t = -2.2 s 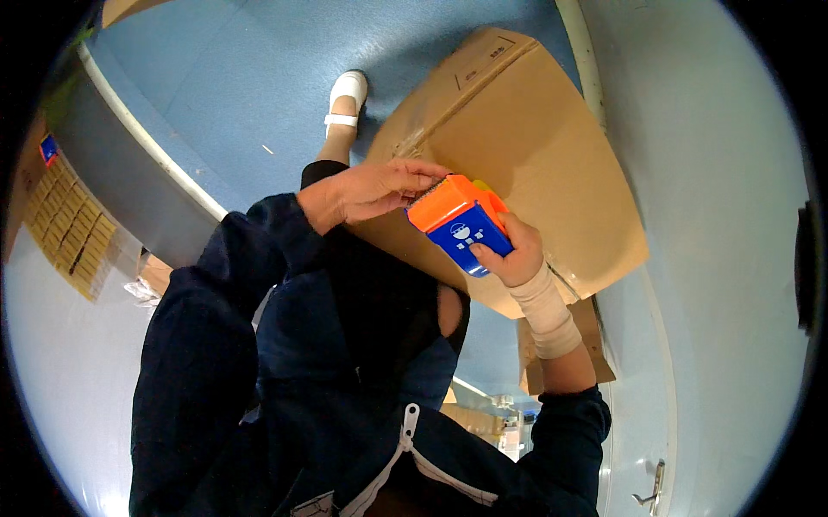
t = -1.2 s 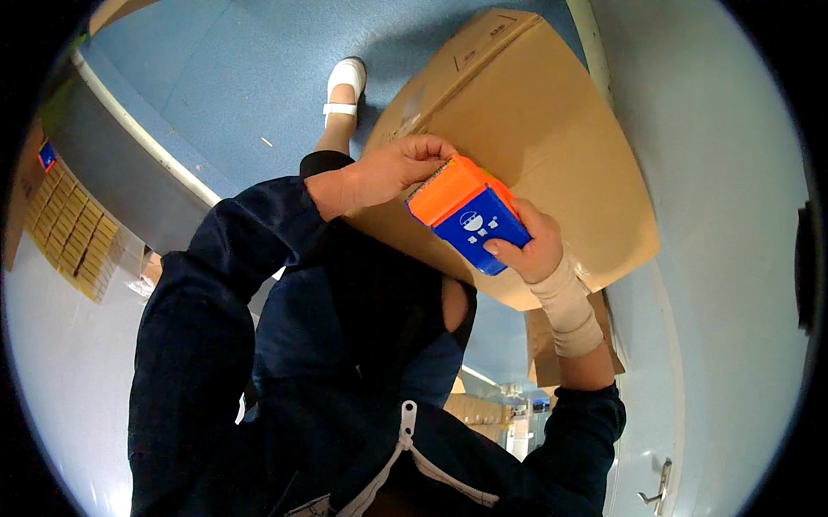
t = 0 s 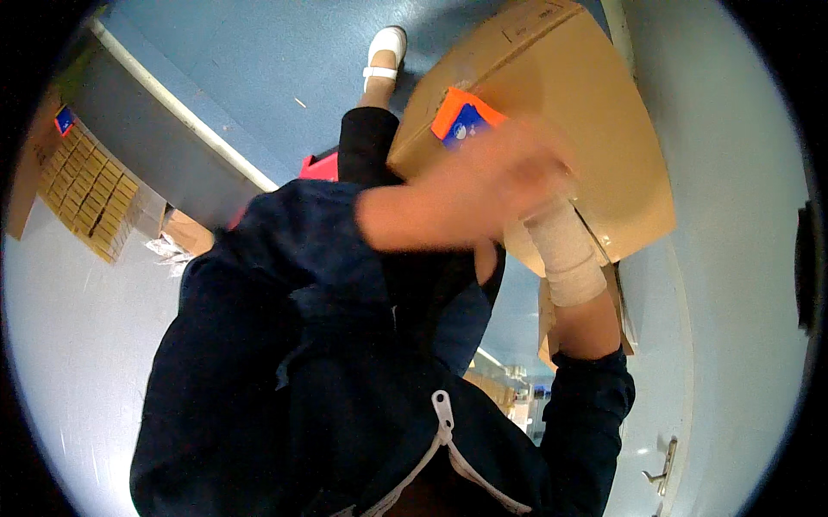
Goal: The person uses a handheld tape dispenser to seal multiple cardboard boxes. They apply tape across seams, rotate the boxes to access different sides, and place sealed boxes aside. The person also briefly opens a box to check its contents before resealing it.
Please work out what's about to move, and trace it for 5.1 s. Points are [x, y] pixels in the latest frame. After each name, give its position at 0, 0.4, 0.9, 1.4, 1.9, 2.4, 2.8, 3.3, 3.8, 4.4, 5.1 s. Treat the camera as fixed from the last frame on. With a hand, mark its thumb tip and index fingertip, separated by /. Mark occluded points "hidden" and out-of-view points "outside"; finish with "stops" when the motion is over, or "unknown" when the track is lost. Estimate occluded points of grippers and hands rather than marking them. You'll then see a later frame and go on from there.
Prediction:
blue and orange tape dispenser: [467, 121] [480, 141] [499, 166] [498, 166] [524, 172] [519, 162] [522, 165] [508, 154] [607, 272] [602, 270] [596, 236]
large brown cardboard box: [543, 129] [543, 129] [543, 129] [543, 129] [543, 129] [548, 131] [546, 137] [552, 170] [569, 185] [604, 241] [602, 235]
left hand: [566, 206]/[563, 180] [332, 247]/[326, 199] [453, 121]/[463, 134] [459, 126]/[466, 126] [391, 38]/[393, 41] [459, 71]/[454, 65] [484, 95]/[481, 80] [462, 75]/[462, 44] [543, 94]/[578, 73] [639, 239]/[661, 228] [614, 234]/[639, 230]
right hand: [477, 149]/[502, 140] [480, 152]/[511, 147] [510, 190]/[531, 161] [510, 189]/[531, 159] [527, 185]/[548, 175] [526, 171]/[548, 172] [522, 175]/[543, 174] [506, 158]/[522, 158] [607, 283]/[615, 273] [599, 281]/[606, 265] [594, 243]/[600, 236]

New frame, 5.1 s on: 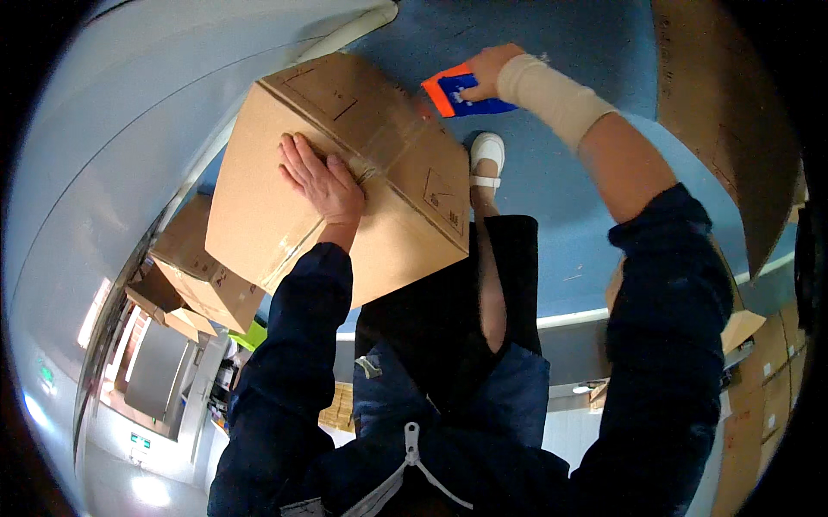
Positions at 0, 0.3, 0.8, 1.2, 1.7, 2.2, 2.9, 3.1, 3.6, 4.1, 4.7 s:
blue and orange tape dispenser: [462, 92] [425, 116] [471, 137] [329, 317] [282, 302] [275, 289] [325, 238] [402, 157] [389, 159] [385, 161] [423, 105]
large brown cardboard box: [339, 178] [322, 195] [330, 215] [326, 211] [326, 211] [326, 211] [331, 206] [337, 200] [333, 195] [332, 195] [314, 192]
left hand: [335, 156]/[298, 136] [338, 151]/[302, 132] [343, 186]/[316, 162] [303, 312]/[303, 289] [265, 302]/[271, 298] [267, 248]/[264, 247] [263, 166]/[240, 141] [271, 152]/[249, 128] [282, 123]/[265, 105] [293, 79]/[287, 65] [270, 86]/[251, 77]
right hand: [469, 98]/[479, 73] [420, 124]/[434, 112] [469, 144]/[494, 127] [335, 337]/[333, 310] [278, 317]/[281, 285] [276, 302]/[282, 276] [330, 257]/[338, 216] [407, 164]/[420, 122] [391, 169]/[408, 120] [390, 170]/[406, 123] [435, 108]/[433, 71]

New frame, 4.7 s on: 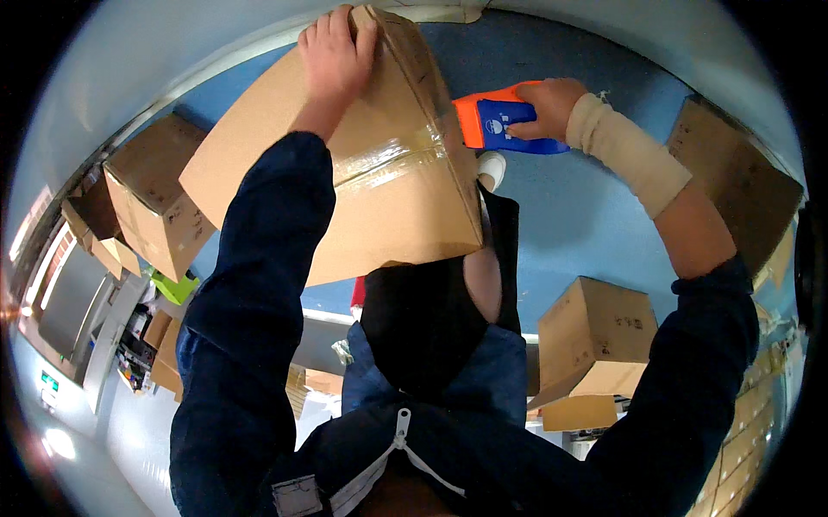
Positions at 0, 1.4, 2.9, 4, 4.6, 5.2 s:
blue and orange tape dispenser: [503, 121] [493, 112] [271, 223] [298, 214] [397, 260] [393, 243]
large brown cardboard box: [349, 153] [330, 168] [273, 208] [300, 229] [333, 226] [364, 228]
left hand: [374, 24]/[353, 4] [438, 138]/[427, 94] [210, 60]/[217, 66] [234, 141]/[215, 127] [320, 194]/[322, 175] [477, 220]/[491, 196]
right hand: [518, 131]/[523, 97] [478, 139]/[499, 124] [269, 246]/[291, 224] [293, 234]/[326, 217] [391, 262]/[411, 265] [368, 233]/[385, 220]

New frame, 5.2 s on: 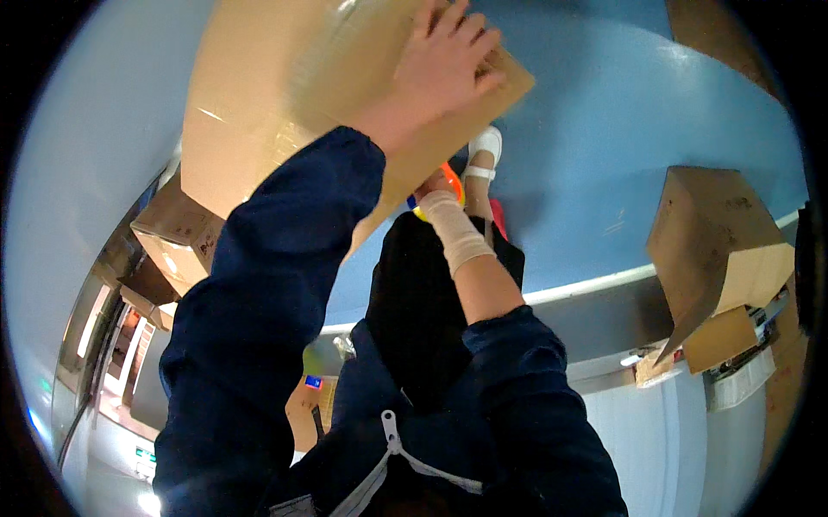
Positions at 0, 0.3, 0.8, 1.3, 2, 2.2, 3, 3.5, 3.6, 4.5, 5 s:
blue and orange tape dispenser: [442, 187] [517, 167] [550, 166] [530, 160] [496, 71] [483, 58] [560, 291] [514, 192] [515, 192] [458, 177] [458, 177]
large brown cardboard box: [330, 97] [349, 77] [417, 82] [417, 82] [417, 82] [417, 82] [429, 110] [424, 99] [425, 98] [390, 98] [390, 98]
left hand: [494, 58]/[493, 28] [493, 100]/[490, 65] [481, 105]/[473, 77] [426, 15]/[428, 32] outside outside outside outside outside outside outside
right hand: [408, 185]/[424, 167] [501, 180]/[523, 176] [557, 207]/[569, 190] [538, 215]/[554, 178] [486, 93]/[509, 104] [477, 59]/[495, 84] [551, 309]/[566, 307] [495, 198]/[512, 203] [498, 196]/[514, 200] [520, 200]/[532, 179] [502, 182]/[505, 182]

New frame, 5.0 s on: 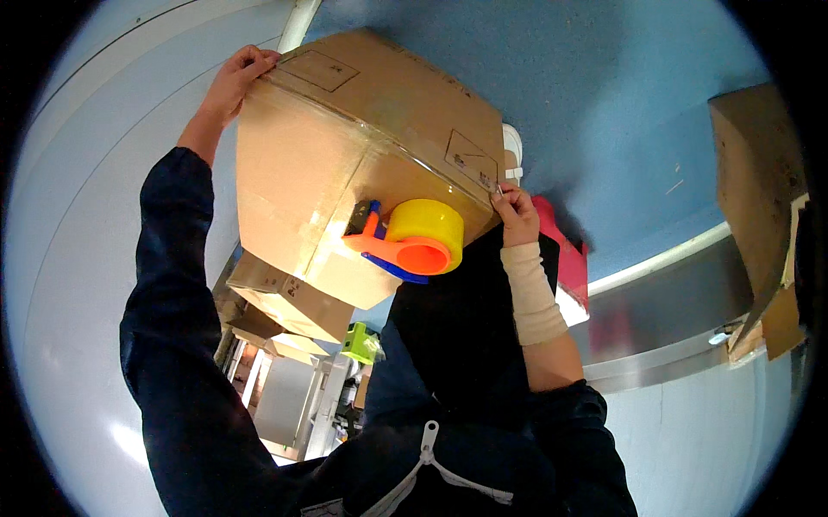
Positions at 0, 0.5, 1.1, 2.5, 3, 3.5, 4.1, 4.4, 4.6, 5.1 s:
left hand: [271, 57]/[268, 62] [267, 54]/[271, 39] [244, 190]/[230, 184] [361, 346]/[362, 338] [280, 322]/[282, 317] [385, 436]/[402, 431] [446, 435]/[457, 416] [475, 432]/[483, 417] [491, 440]/[492, 425] [505, 430]/[510, 419]
right hand: [495, 199]/[499, 197] [496, 151]/[514, 138] unknown

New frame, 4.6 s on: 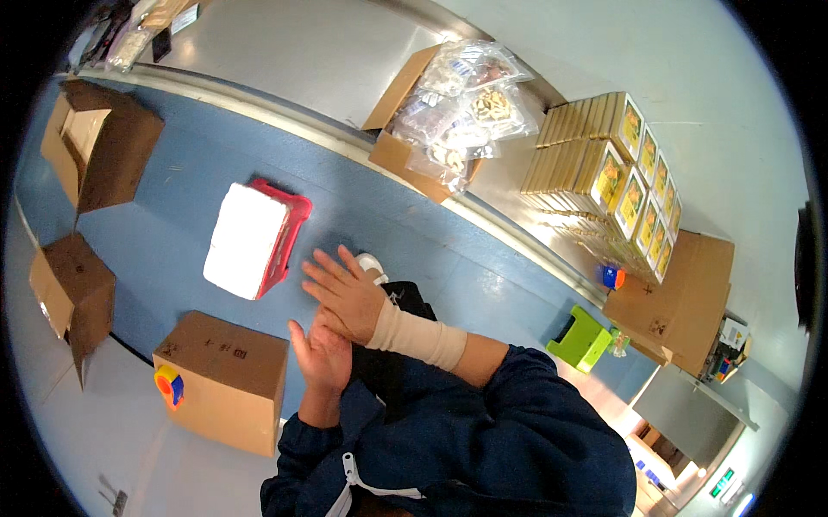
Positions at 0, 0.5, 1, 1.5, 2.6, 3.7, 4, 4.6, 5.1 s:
blue and orange tape dispenser: [169, 385] [169, 385] [169, 385] [169, 385] [169, 376] [258, 458] [278, 470] [280, 481] [279, 473]
left hand: [291, 319]/[334, 288] [310, 268]/[334, 240] [330, 282]/[331, 274] [319, 337]/[322, 330] [274, 418]/[282, 411] [278, 432]/[275, 422] [285, 451]/[282, 444] [288, 423]/[289, 420] [286, 407]/[288, 407]
right hand: [320, 317]/[308, 279] [320, 249]/[308, 222] [334, 281]/[324, 272] [442, 211]/[441, 206] [173, 352]/[163, 347] [243, 438]/[240, 425] [265, 452]/[260, 441] [267, 467]/[260, 456] [267, 458]/[262, 446]

